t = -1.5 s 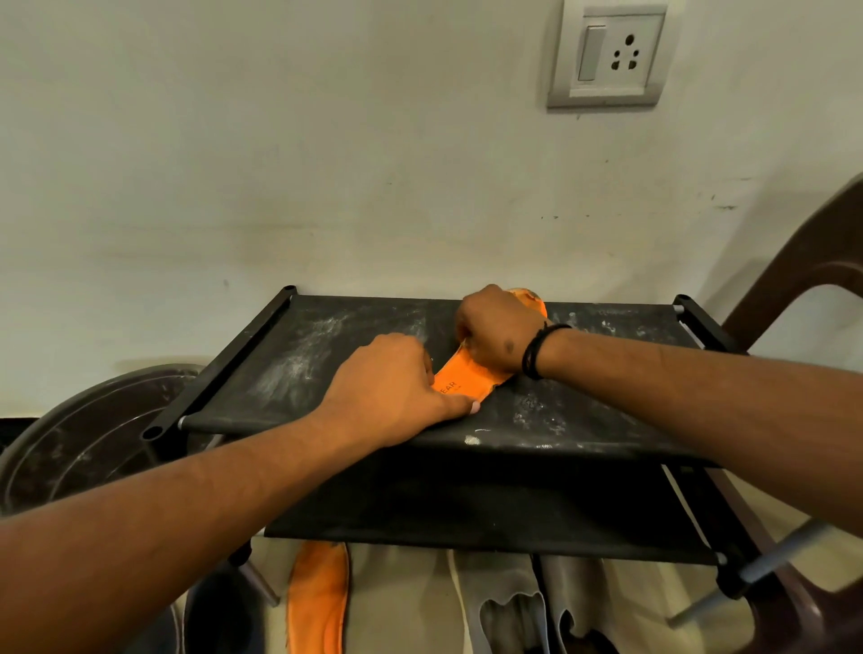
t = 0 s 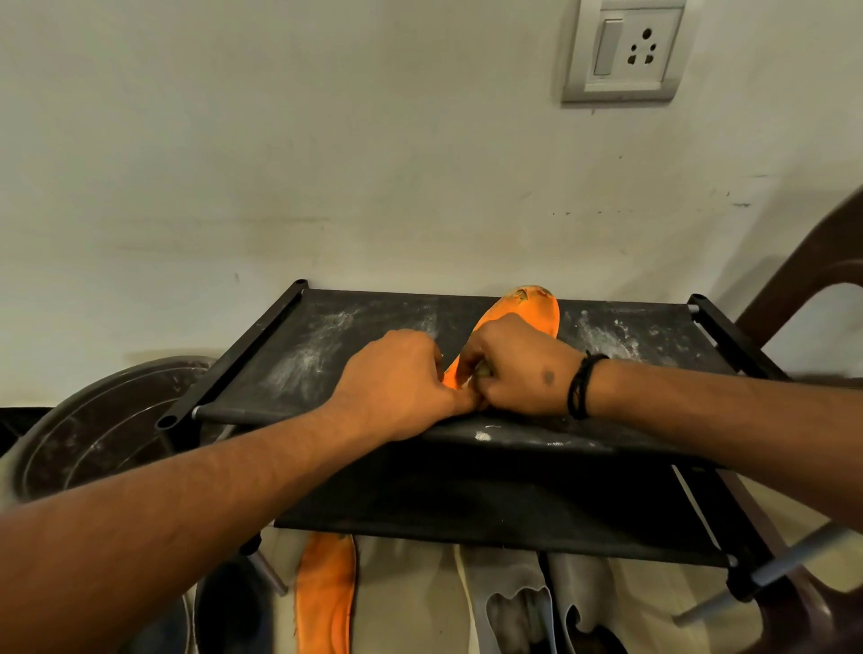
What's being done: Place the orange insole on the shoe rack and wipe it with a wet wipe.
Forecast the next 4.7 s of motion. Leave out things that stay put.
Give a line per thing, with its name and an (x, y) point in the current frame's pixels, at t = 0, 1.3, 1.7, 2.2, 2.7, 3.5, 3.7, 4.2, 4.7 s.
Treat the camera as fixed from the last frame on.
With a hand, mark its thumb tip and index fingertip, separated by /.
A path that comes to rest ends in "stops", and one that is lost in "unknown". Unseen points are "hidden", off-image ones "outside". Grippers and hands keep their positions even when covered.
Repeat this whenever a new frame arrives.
crumpled wet wipe: (473, 376) (496, 384) (497, 376) (485, 375) (467, 372) (469, 367) (493, 356) (517, 350) (495, 339)
left hand: (482, 396)/(431, 397) (487, 400)/(432, 397) (490, 399)/(437, 398) (490, 401)/(434, 402) (489, 399)/(431, 398) (489, 399)/(432, 397) (489, 396)/(434, 397) (491, 396)/(435, 400) (486, 328)/(487, 311)
right hand: (485, 378)/(466, 381) (497, 386)/(490, 390) (498, 376)/(486, 381) (483, 387)/(472, 388) (473, 372)/(458, 376) (476, 372)/(465, 377) (499, 357)/(488, 355) (516, 350)/(510, 350) (510, 345)/(495, 323)

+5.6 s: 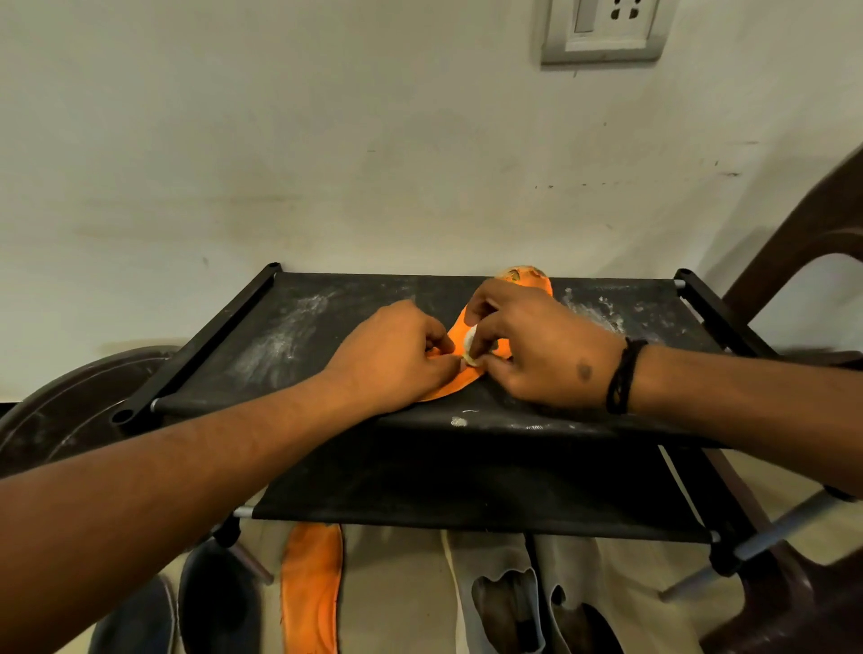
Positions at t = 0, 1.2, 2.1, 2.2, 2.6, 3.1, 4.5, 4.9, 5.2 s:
crumpled wet wipe: (471, 345) hidden (499, 354) (472, 381) (478, 379) (467, 376) (461, 349) (451, 362) (442, 359)
left hand: (464, 355)/(456, 344) (469, 352)/(460, 343) (467, 352)/(456, 350) (463, 351)/(453, 353) (462, 352)/(450, 357) (459, 354)/(450, 370) (451, 368)/(439, 357) (450, 371)/(431, 358) (447, 372)/(425, 366)
right hand: (486, 355)/(474, 364) (501, 362)/(492, 364) (505, 350)/(505, 360) (482, 373)/(485, 386) (495, 371)/(500, 382) (483, 370)/(489, 382) (476, 341)/(466, 347) (469, 347)/(461, 353) (461, 351)/(458, 367)

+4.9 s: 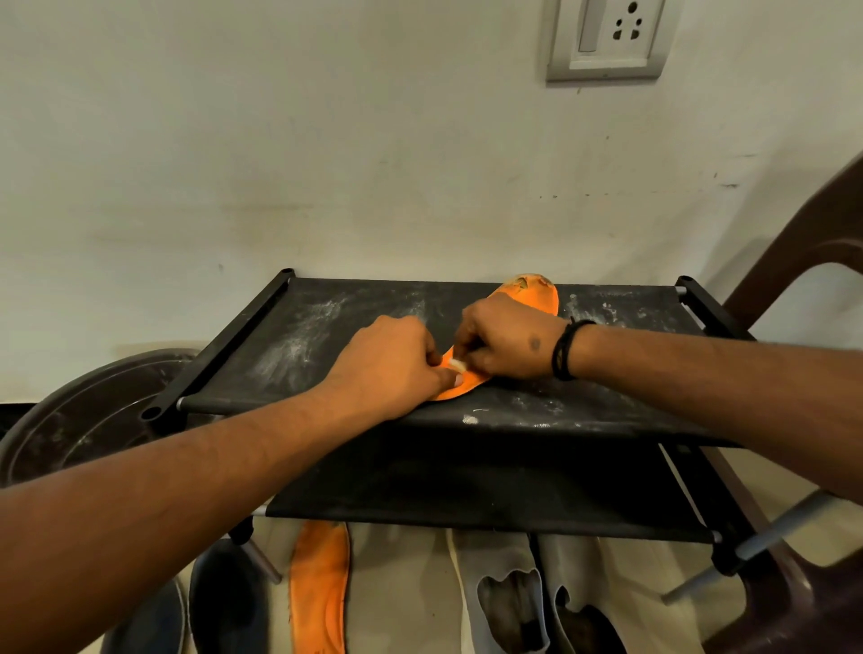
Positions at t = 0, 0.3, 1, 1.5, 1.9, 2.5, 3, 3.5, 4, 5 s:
crumpled wet wipe: (458, 365) (450, 363) (469, 342) (487, 340) (518, 329) (526, 338) (537, 330) (537, 330) (530, 348) (530, 340)
left hand: (458, 374)/(439, 361) (455, 375)/(433, 369) (460, 374)/(433, 383) (459, 376)/(430, 383) (459, 368)/(485, 355) (476, 380)/(475, 371) (483, 384)/(493, 356) (475, 361)/(497, 349) (489, 383)/(500, 362) (492, 380)/(473, 375)
right hand: (477, 351)/(468, 357) (468, 355)/(466, 370) (482, 335)/(480, 342) (501, 340)/(501, 347) (529, 329)/(520, 334) (539, 342)/(542, 350) (542, 336)/(542, 340) (533, 324)/(537, 331) (536, 346)/(536, 354) (536, 335)/(518, 339)

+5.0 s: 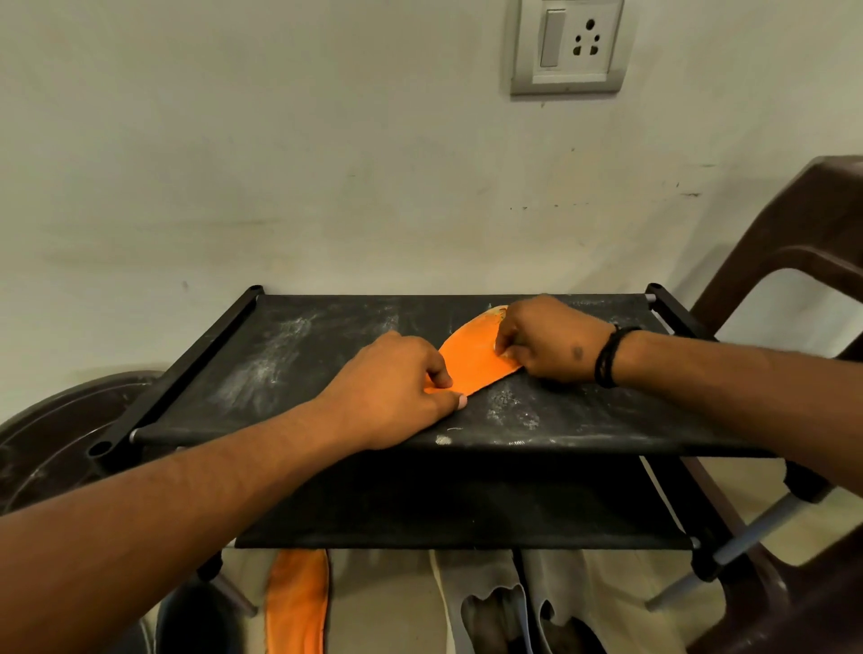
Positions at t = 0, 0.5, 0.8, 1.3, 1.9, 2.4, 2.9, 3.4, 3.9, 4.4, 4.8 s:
crumpled wet wipe: (504, 352) (489, 364) (483, 369) (488, 376) (474, 386) (462, 394) (460, 390) (455, 380) (448, 364) (445, 364) (452, 373)
left hand: (466, 394)/(447, 390) (466, 394)/(450, 392) (464, 395)/(450, 387) (464, 395)/(449, 391) (464, 397)/(447, 396) (470, 397)/(447, 405) (465, 397)/(443, 404) (461, 395)/(433, 407) (464, 391)/(437, 399) (462, 389)/(420, 407) (463, 389)/(426, 403)
right hand: (510, 347)/(492, 351) (496, 363)/(495, 371) (488, 368)/(486, 374) (501, 375)/(478, 378) (474, 384)/(469, 393) (482, 384)/(473, 395) (468, 386)/(458, 391) (464, 374)/(452, 380) (454, 369)/(445, 372) (453, 354)/(444, 361) (460, 368)/(453, 376)

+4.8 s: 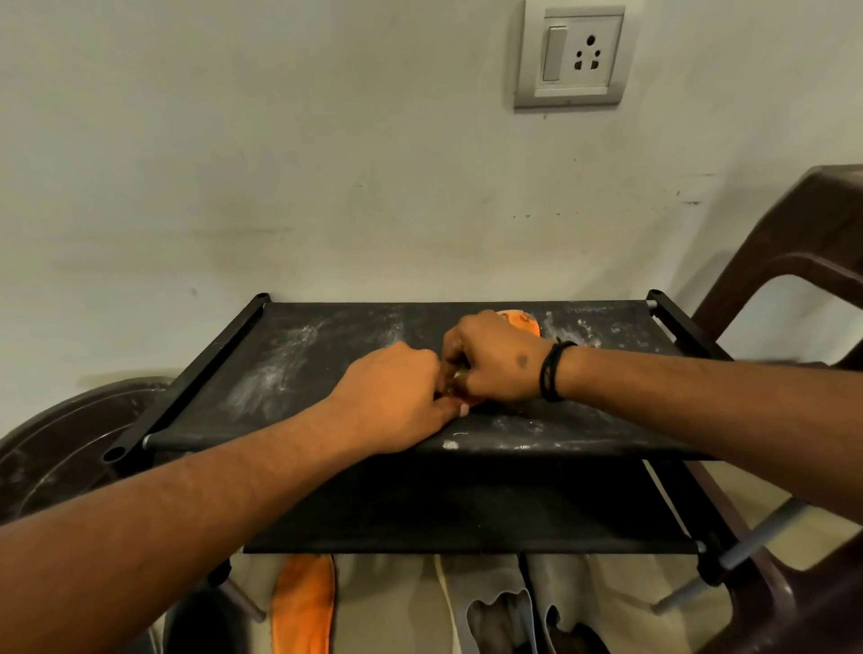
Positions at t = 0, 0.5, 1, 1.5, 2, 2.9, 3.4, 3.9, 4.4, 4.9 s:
crumpled wet wipe: (457, 379) (477, 381) (488, 380) hidden hidden hidden hidden hidden hidden hidden
left hand: (468, 395)/(432, 409) (467, 395)/(435, 404) (470, 393)/(441, 403) (469, 391)/(441, 402) (469, 391)/(441, 402) (468, 391)/(442, 400) (470, 389)/(445, 396) (467, 389)/(440, 398) stops
right hand: (465, 375)/(458, 382) (481, 388)/(469, 394) (500, 372)/(486, 379) (508, 367)/(501, 376) (528, 354)/(529, 358) (509, 373)/(498, 382) (516, 316)/(505, 316) (510, 326)/(502, 328) (488, 338)/(486, 341) (489, 328)/(485, 331)

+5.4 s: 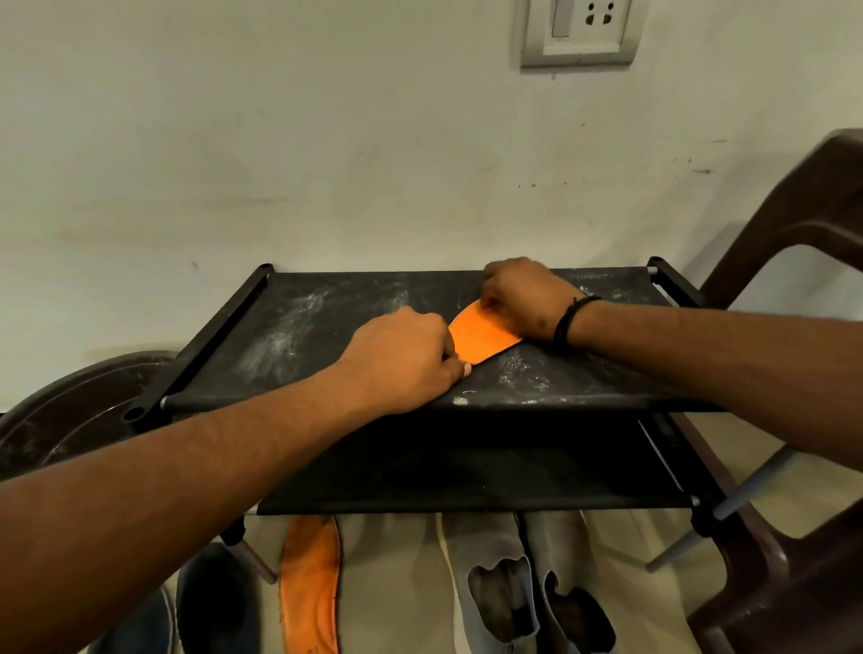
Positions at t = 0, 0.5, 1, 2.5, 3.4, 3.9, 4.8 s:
crumpled wet wipe: hidden hidden hidden hidden (507, 314) (478, 313) (465, 306)
right hand: (495, 301)/(490, 308) (532, 295)/(526, 306) (545, 300)/(528, 307) (494, 357)/(479, 363) (509, 317)/(499, 319) (485, 304)/(476, 309) (469, 298)/(466, 305)

